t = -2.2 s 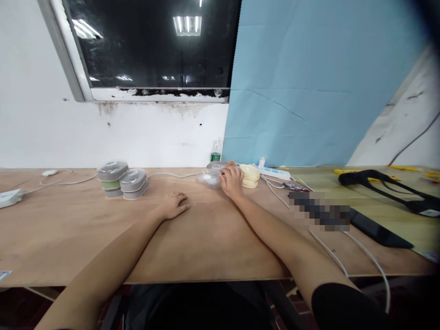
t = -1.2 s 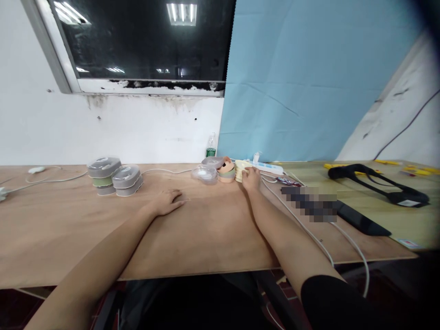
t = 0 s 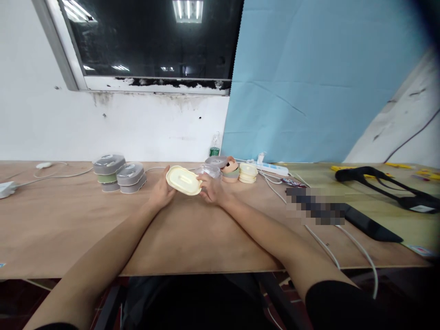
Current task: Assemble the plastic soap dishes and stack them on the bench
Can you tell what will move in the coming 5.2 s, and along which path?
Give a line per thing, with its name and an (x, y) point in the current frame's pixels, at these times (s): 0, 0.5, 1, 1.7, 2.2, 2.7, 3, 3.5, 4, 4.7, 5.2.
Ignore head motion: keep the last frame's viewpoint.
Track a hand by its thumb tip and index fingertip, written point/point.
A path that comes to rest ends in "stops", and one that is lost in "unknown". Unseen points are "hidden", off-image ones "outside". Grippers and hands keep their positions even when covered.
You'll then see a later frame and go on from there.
cream soap dish base: (184, 180) (186, 190) (189, 196) stops
clear plastic lid: (207, 171) (207, 171) (207, 171) (205, 172) (192, 175) (190, 181) (190, 181) (191, 190) (191, 184) (172, 180) (173, 180)
left hand: (178, 187)/(170, 167) (174, 182)/(170, 189) (181, 192)/(171, 199) (180, 192)/(176, 195) (178, 187)/(168, 168) (180, 185)/(175, 177) (180, 184)/(174, 172) (182, 189)/(180, 183) (182, 188)/(178, 176) (166, 191)/(171, 186) (173, 190)/(172, 186)
right hand: (200, 193)/(199, 187) (203, 193)/(199, 186) (205, 182)/(204, 176) (214, 176)/(210, 174) (204, 183)/(201, 183) (203, 188)/(200, 175) (198, 197)/(198, 173) (199, 202)/(197, 184) (199, 197)/(198, 176) (225, 165)/(223, 159) (224, 161)/(221, 160)

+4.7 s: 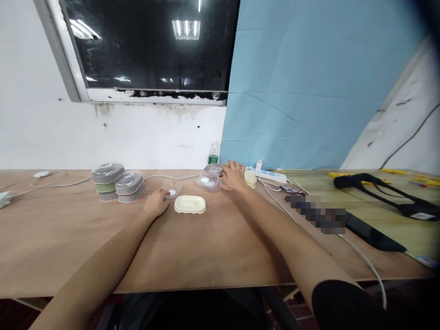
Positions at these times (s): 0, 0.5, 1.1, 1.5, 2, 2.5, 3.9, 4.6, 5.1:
clear plastic lid: (171, 188) (171, 189) (171, 188) (171, 188) (171, 188) (171, 189) (191, 199) (191, 199) (187, 196)
grey soap dish tray: (214, 169) (217, 161) (186, 195) (188, 198) (190, 203) (191, 203) (192, 203) (191, 203) (187, 200)
left hand: (165, 200)/(170, 195) (172, 198)/(171, 194) (170, 195)/(173, 184) (179, 193)/(176, 186) (179, 195)/(174, 206) (170, 199)/(167, 196) (184, 202)/(181, 193) (185, 204)/(181, 192) (184, 213)/(183, 188)
right hand: (224, 173)/(221, 167) (223, 169)/(220, 168) (202, 202)/(198, 194) (202, 193)/(207, 200) (200, 194)/(208, 205) (202, 195)/(208, 205) (204, 197)/(210, 205) (204, 197)/(210, 207) (203, 197)/(207, 206)

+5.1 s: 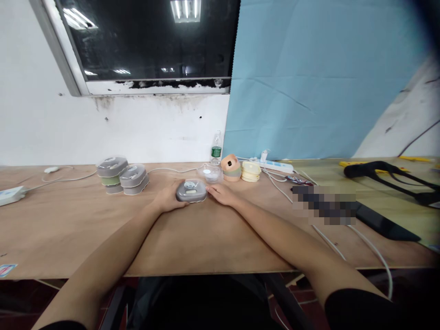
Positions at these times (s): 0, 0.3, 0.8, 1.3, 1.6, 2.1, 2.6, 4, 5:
clear plastic lid: (190, 188) (163, 163) (129, 165) stops
grey soap dish tray: (190, 192) (164, 166) (130, 169) stops
cream soap dish base: (251, 167) (251, 167) (251, 167) (251, 167) (251, 167) (250, 166) (258, 151) (192, 201) (192, 202)
left hand: (188, 204)/(186, 180) (165, 179)/(152, 161) (141, 173)/(114, 165) (142, 170)/(114, 162) (162, 177)/(158, 168) (185, 200)/(184, 191) (184, 200)/(184, 191) (185, 193)/(182, 190) (183, 196)/(182, 192)
right hand: (206, 188)/(210, 197) (205, 195)/(208, 196) (205, 195)/(208, 196) (213, 183)/(214, 187) (239, 170)/(239, 173) (251, 175)/(253, 170) (254, 166)/(255, 163) (236, 172)/(239, 160) (234, 173)/(232, 166)

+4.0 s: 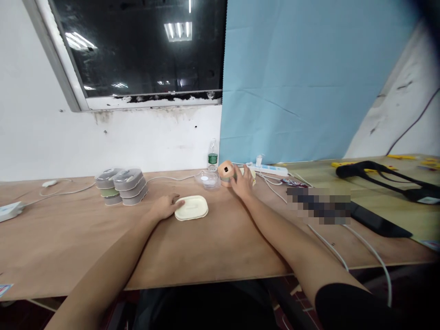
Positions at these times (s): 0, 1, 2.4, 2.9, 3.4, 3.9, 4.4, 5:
pink soap dish tray: (226, 171) (226, 168) (192, 197) (193, 201) (191, 206) stops
clear plastic lid: (207, 179) (207, 179) (207, 179) (207, 179) (207, 179) (207, 179) (209, 178) (195, 185)
left hand: (183, 201)/(181, 198) (182, 204)/(181, 199) (179, 198)/(171, 204) (180, 199)/(173, 207) (181, 200)/(174, 211) (181, 200)/(176, 211) (182, 200)/(176, 211) (180, 198)/(176, 193)
right hand: (233, 177)/(235, 166) (231, 179)/(229, 172) (211, 194)/(208, 192) (207, 190)/(211, 200) (200, 194)/(206, 203) (208, 189)/(208, 181) (214, 186)/(212, 183) (208, 192)/(208, 186)

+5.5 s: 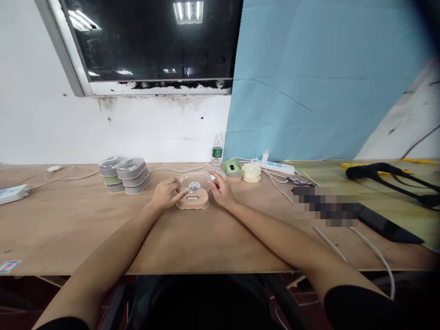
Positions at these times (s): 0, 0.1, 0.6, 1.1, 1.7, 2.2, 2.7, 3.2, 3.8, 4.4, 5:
pink soap dish tray: (192, 199) (192, 199) (192, 199) (193, 198) (196, 198) (164, 178) (158, 178) (155, 182) stops
clear plastic lid: (195, 183) (193, 182) (192, 189) (192, 193) (195, 192) (164, 174) (158, 174) (156, 178) stops
cream soap dish base: (252, 170) (252, 170) (252, 170) (252, 170) (252, 170) (252, 170) (252, 170) (249, 168) (251, 170) (203, 173) (192, 189)
left hand: (186, 191)/(179, 193) (183, 188)/(174, 195) (184, 188)/(179, 198) (184, 190)/(180, 199) (189, 196)/(191, 190) (171, 184)/(164, 178) (171, 187)/(164, 179) (178, 190)/(176, 178) (186, 200)/(185, 191) (184, 195)/(177, 172) (183, 189)/(182, 179)
right hand: (210, 183)/(208, 173) (208, 183)/(206, 174) (203, 184)/(202, 182) (203, 189)/(203, 188) (203, 190)/(201, 183) (202, 192)/(201, 184) (202, 192)/(201, 185) (245, 169)/(246, 165) (250, 175)/(251, 175) (218, 183)/(217, 180) (217, 179)/(216, 175)

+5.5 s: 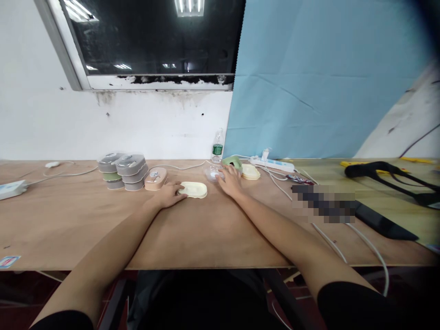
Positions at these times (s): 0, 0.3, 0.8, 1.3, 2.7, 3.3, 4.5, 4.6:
green soap dish tray: (232, 163) (232, 164) (234, 160) (202, 179) (194, 191) stops
clear plastic lid: (212, 172) (212, 172) (212, 172) (212, 172) (212, 172) (213, 173) (197, 181) (196, 181)
left hand: (186, 195)/(185, 189) (186, 195)/(185, 189) (187, 196)/(185, 190) (185, 190)/(181, 170) (184, 186)/(182, 190) (184, 188)/(183, 191) (184, 186)/(183, 168) (184, 186)/(185, 171)
right hand: (218, 175)/(218, 170) (234, 170)/(234, 167) (235, 167)/(234, 165) (218, 183)/(217, 180) (205, 183)/(211, 193) (215, 179)/(216, 175) (211, 177)/(210, 181) (210, 177)/(211, 183)

